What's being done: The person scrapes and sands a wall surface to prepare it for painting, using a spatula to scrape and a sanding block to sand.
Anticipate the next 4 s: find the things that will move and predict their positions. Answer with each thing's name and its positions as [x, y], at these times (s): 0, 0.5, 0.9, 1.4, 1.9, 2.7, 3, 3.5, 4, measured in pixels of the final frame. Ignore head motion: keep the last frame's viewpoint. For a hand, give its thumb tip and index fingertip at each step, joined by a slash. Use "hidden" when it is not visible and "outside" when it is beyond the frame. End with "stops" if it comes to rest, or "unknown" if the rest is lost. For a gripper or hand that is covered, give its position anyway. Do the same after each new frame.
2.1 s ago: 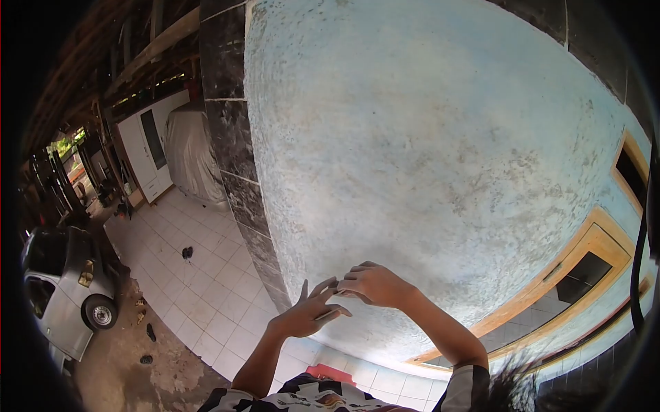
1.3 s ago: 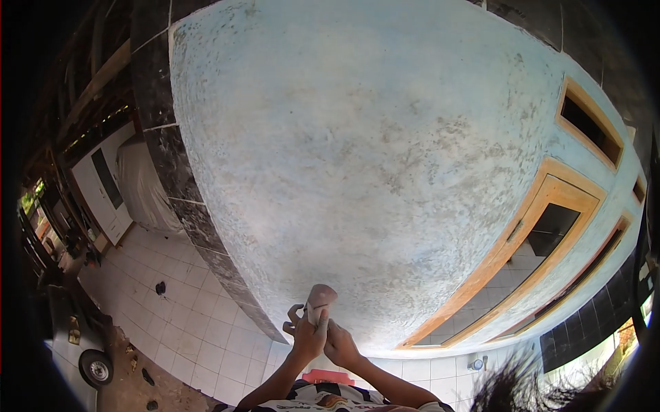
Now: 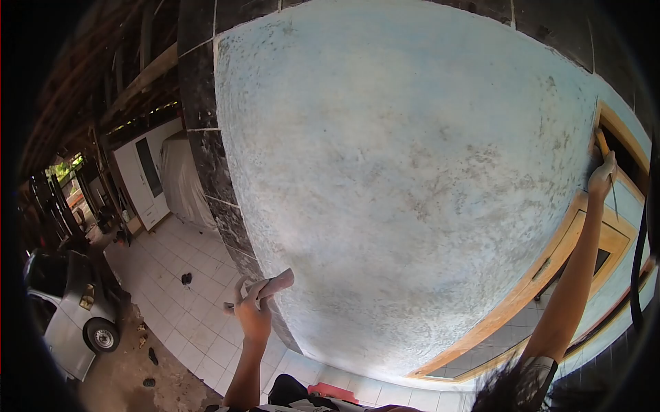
folded brown sandpaper: [273, 284] [268, 198] [257, 83] [308, 75] [298, 59] [258, 34] [269, 33] [252, 40] [227, 56]
metal spatula with wooden handle: [609, 167] [606, 158] [606, 158] [603, 154] stops
left hand: [264, 297]/[265, 283] [265, 217]/[247, 194] [257, 99]/[241, 84] [317, 93]/[318, 72] [311, 72]/[307, 49] [275, 45]/[266, 22] [283, 47]/[283, 29] [267, 51]/[267, 33] [246, 54]/[236, 46]
right hand: [610, 153]/[603, 145] [608, 151]/[607, 145] [607, 155]/[609, 147] [607, 154]/[605, 144] [610, 156]/[600, 137] [613, 158]/[599, 141] [613, 161]/[599, 143] [622, 141]/[599, 136] [613, 160]/[601, 140]

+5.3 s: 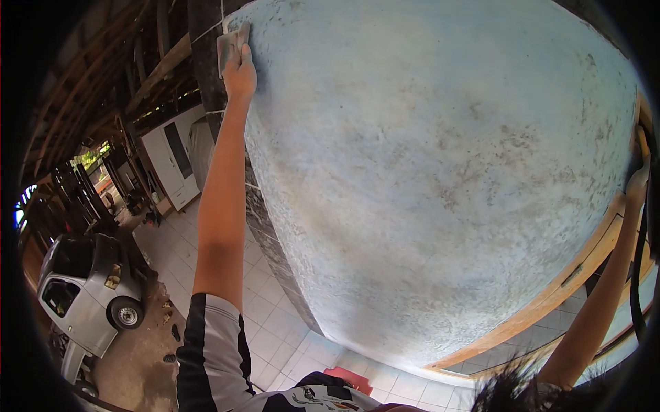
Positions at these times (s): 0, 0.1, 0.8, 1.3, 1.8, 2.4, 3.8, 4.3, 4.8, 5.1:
folded brown sandpaper: [233, 46] [267, 30] [239, 21] [283, 16] [292, 35] [253, 99] [272, 216] [260, 184] [232, 121] [226, 58]
left hand: [251, 51]/[243, 46] [283, 46]/[278, 24] [264, 31]/[258, 14] [303, 30]/[296, 6] [308, 45]/[292, 24] [283, 106]/[272, 92] [296, 219]/[284, 210] [274, 192]/[263, 179] [244, 132]/[236, 119] [236, 66]/[228, 54]

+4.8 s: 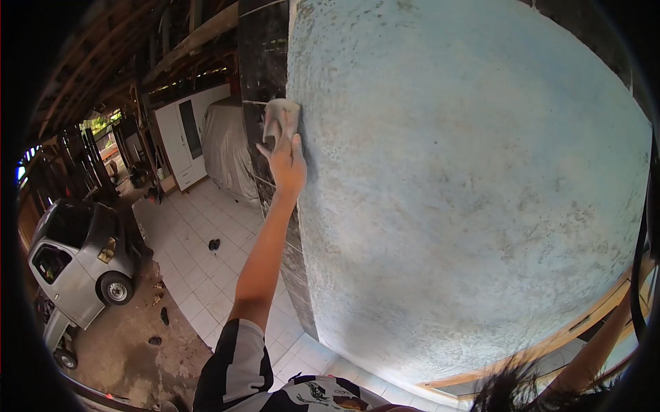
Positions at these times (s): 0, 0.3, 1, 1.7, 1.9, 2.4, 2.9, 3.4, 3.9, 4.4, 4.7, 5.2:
folded brown sandpaper: [282, 118] [290, 41] [272, 10] [275, 125] [297, 173] [311, 277] [267, 323] [312, 255] [337, 313] [339, 341] [349, 343] [361, 355]
metal spatula with wooden handle: hidden hidden hidden hidden hidden hidden hidden hidden [381, 344] [347, 333] [332, 337] [347, 349]
left hand: [296, 135]/[286, 116] [301, 54]/[291, 37] [299, 5]/[293, 0] [314, 137]/[305, 113] [315, 188]/[305, 166] [314, 272]/[312, 269] [268, 319]/[273, 321] [325, 272]/[323, 252] [337, 315]/[335, 322] [324, 329]/[345, 336] [336, 336]/[348, 342] [349, 340]/[357, 337]

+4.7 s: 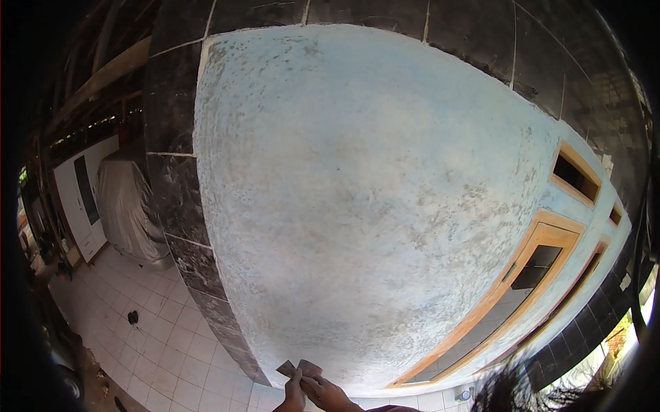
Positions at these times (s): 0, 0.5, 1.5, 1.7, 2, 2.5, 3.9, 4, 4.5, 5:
folded brown sandpaper: [309, 371] [326, 377] [570, 161] [525, 103] [534, 98] [521, 101] [544, 126] [568, 131] [546, 123] [564, 132]
metal spatula with wooden handle: [290, 372] [309, 377] [189, 279] [130, 124] [190, 55] [185, 57] hidden hidden hidden hidden
left hand: [293, 369]/[307, 371] [307, 368]/[312, 363] [175, 262]/[173, 248] [134, 124]/[132, 101] [184, 61]/[176, 42] [181, 66]/[173, 47] [245, 11]/outside [250, 10]/outside [239, 11]/outside [235, 9]/outside
right hand: [307, 393]/[302, 378] [330, 384]/[338, 365] [561, 160]/[568, 155] [523, 118]/[527, 121] [515, 106]/[517, 110] [506, 117]/[517, 109] [539, 135]/[544, 121] [555, 139]/[560, 132] [540, 133]/[548, 120] [554, 134]/[559, 126]

